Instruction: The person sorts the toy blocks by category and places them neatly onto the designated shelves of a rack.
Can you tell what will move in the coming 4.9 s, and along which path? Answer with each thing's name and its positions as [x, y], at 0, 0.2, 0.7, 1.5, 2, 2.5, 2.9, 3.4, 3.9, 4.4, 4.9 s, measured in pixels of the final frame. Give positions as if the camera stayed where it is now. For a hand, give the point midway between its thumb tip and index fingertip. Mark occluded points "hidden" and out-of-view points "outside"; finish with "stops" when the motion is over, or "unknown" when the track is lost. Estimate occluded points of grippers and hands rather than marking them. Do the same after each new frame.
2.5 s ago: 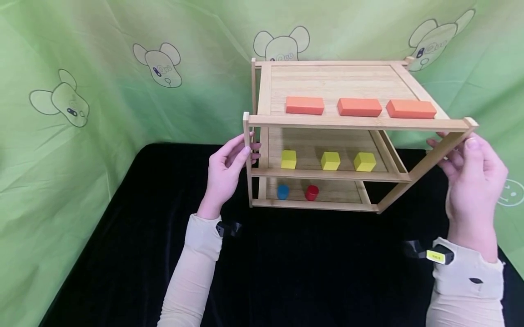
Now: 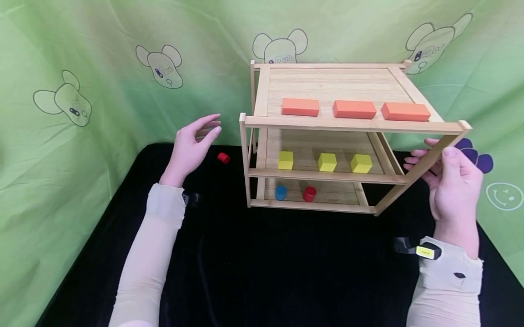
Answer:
left hand: [234, 121] [236, 127] [240, 139] [242, 156] [240, 159] [236, 162] [235, 160] [235, 161] [240, 163] [239, 164] [231, 159]

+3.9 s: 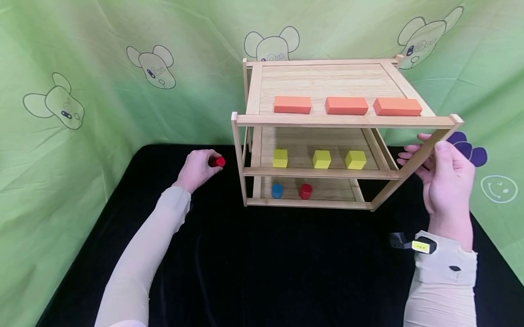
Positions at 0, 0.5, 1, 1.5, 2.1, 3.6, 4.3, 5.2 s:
red cylinder block: [219, 162] [219, 162] [209, 158] [211, 163] [225, 174] [266, 195] [286, 207] [306, 213]
left hand: [235, 163] [235, 163] [226, 158] [227, 164] [241, 175] [280, 198] [301, 208] [322, 215]

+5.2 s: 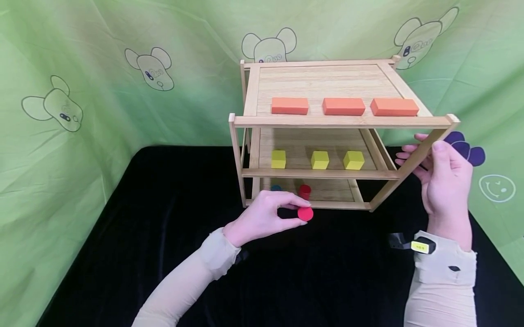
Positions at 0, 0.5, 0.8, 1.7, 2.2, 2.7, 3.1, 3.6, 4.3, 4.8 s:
red cylinder block: [305, 213] [312, 215] [314, 214] [321, 208] [331, 203] [338, 200] [340, 196] [343, 193] stops
left hand: [321, 216] [328, 216] [330, 215] [338, 210] [348, 206] [355, 203] [357, 198] [360, 197] stops

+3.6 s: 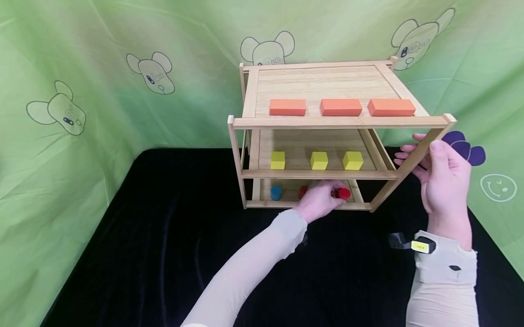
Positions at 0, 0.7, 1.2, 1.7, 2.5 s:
left hand: [360, 197] [360, 195] [361, 193] [362, 191] [344, 211]

